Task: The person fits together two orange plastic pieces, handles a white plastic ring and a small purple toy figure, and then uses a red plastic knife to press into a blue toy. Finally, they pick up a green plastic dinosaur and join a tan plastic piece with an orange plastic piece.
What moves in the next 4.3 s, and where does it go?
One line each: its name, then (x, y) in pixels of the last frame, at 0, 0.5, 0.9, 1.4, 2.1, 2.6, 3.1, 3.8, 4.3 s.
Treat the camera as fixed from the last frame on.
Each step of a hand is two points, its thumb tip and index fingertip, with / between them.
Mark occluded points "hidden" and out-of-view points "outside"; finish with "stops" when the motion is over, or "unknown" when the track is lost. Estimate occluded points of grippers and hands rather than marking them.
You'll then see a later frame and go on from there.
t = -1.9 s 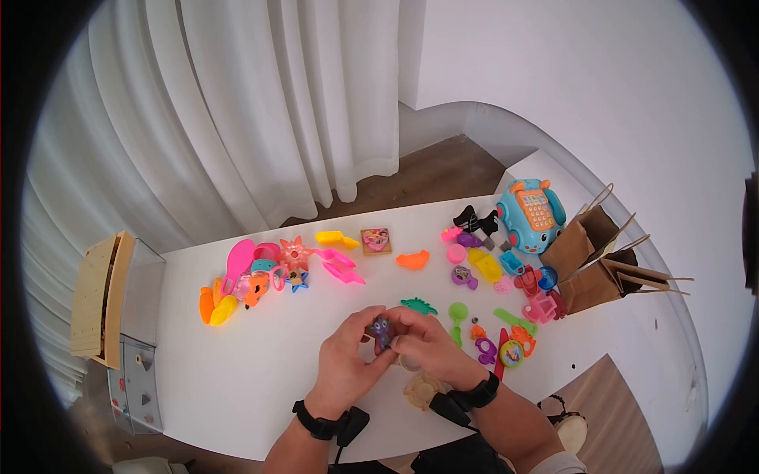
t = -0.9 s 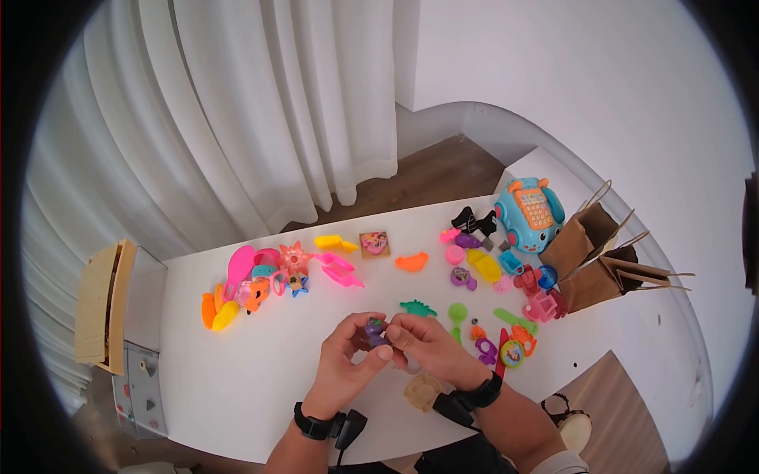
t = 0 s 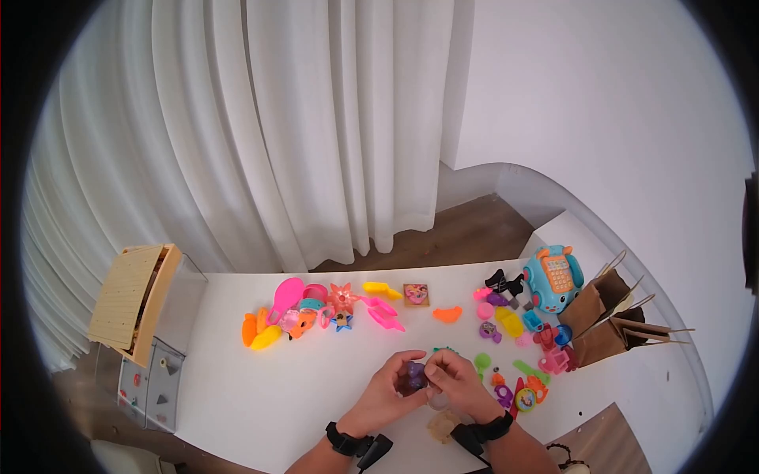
small purple toy figure: (412, 377) (408, 368) (419, 370) (410, 368) (416, 382) (416, 374) (407, 371) (363, 340) (362, 338)
left hand: (433, 391)/(426, 356) (422, 372)/(420, 358) (418, 370)/(423, 355) (421, 372)/(421, 358) (407, 362)/(422, 360) (408, 366)/(414, 359) (409, 379)/(409, 360) (367, 351)/(359, 338) (368, 348)/(356, 340)

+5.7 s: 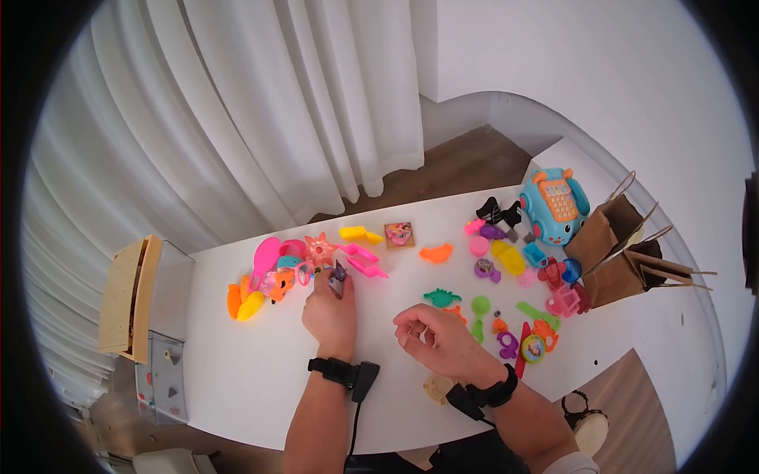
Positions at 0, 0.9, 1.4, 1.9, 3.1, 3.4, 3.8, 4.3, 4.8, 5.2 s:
purple and teal round toy: (485, 269) (485, 269) (485, 269) (485, 269) (485, 269) (485, 269) (485, 269) (485, 269) (478, 269) (413, 320)
left hand: (348, 280)/(331, 275) (346, 289)/(318, 278) (340, 283)/(325, 269) (340, 284)/(325, 271) (345, 281)/(330, 263) (344, 279)/(330, 265) (342, 281)/(328, 262) (336, 287)/(323, 270) (359, 306)/(357, 295) (404, 327)/(396, 306)

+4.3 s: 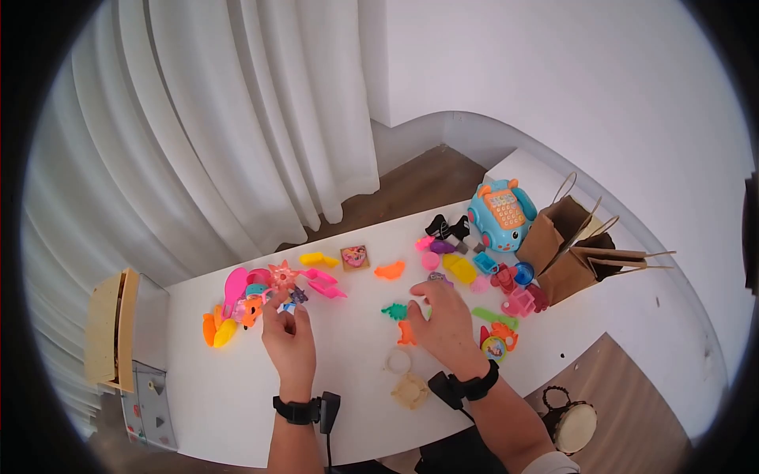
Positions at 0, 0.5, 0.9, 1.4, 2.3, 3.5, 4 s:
purple and teal round toy: (436, 277) (431, 282) (369, 332) (341, 326) (343, 331) (351, 328) (366, 333)
left hand: (299, 308)/(286, 294) (322, 324)/(319, 315) (364, 339)/(354, 321) (349, 329)/(346, 323) (354, 332)/(349, 328) (358, 333)/(352, 325) (370, 344)/(363, 327)
right hand: (410, 307)/(413, 294) (435, 288)/(440, 279) (374, 325)/(371, 319) (375, 329)/(372, 316) (369, 341)/(356, 312) (376, 339)/(360, 309) (373, 329)/(373, 313)

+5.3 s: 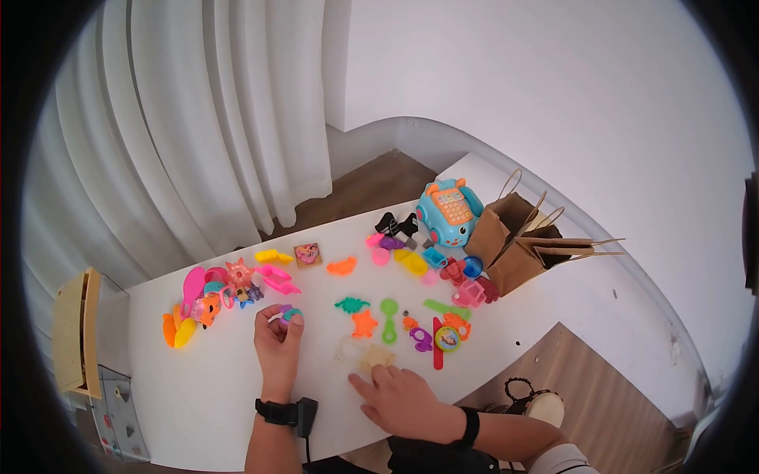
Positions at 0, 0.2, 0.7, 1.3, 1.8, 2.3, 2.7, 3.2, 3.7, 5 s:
purple and teal round toy: (288, 315) (293, 316) (298, 317) (302, 318) (305, 324) (299, 341) stops
red plastic knife: (438, 342) (438, 342) (438, 342) (438, 342) (431, 336) (367, 323) (309, 319) (323, 321) (330, 305) (316, 324)
tan plastic piece: (376, 359) (380, 328) (388, 321) stops
green round toy with picture: (447, 339) (447, 339) (447, 339) (433, 311) stops
orange plastic piece with handle: (458, 326) (458, 326) (455, 323) (444, 300) stops
left hand: (297, 316)/(283, 309) (303, 318)/(286, 310) (311, 322)/(291, 311) (315, 325)/(294, 314) (315, 334)/(291, 315) (309, 355)/(281, 327) (308, 344)/(302, 333) (317, 341)/(309, 338) (309, 356)/(289, 319) (302, 355)/(289, 325)
right hand: (368, 409)/(350, 378) (373, 375)/(363, 346) (460, 312)/(462, 309) (438, 325)/(444, 314) (443, 352)/(453, 346) (371, 346)/(366, 321) (301, 325)/(304, 319) (319, 332)/(323, 328) (323, 315)/(327, 310) (310, 334)/(306, 326)

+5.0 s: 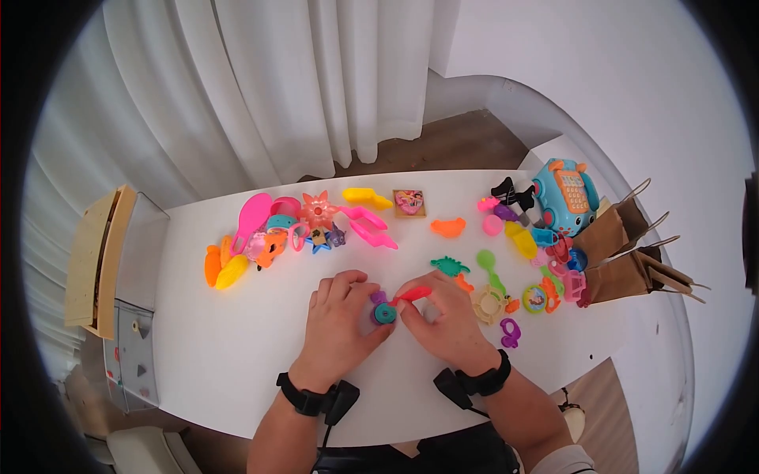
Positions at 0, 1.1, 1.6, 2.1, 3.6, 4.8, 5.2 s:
red plastic knife: (413, 295) (413, 288) (406, 297) hidden (409, 294) (403, 307) (407, 300)

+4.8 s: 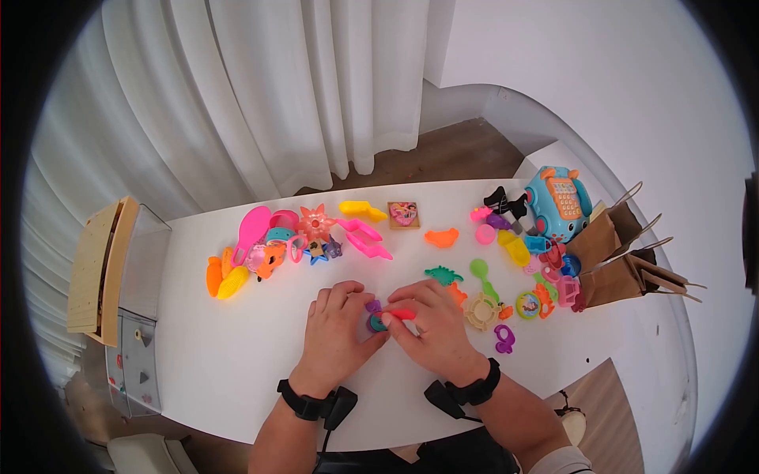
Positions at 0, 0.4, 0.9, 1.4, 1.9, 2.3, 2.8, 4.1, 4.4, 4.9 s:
red plastic knife: (397, 315) (402, 308) (399, 312) (407, 303) (410, 303) (408, 300) (412, 310) (417, 310) stops

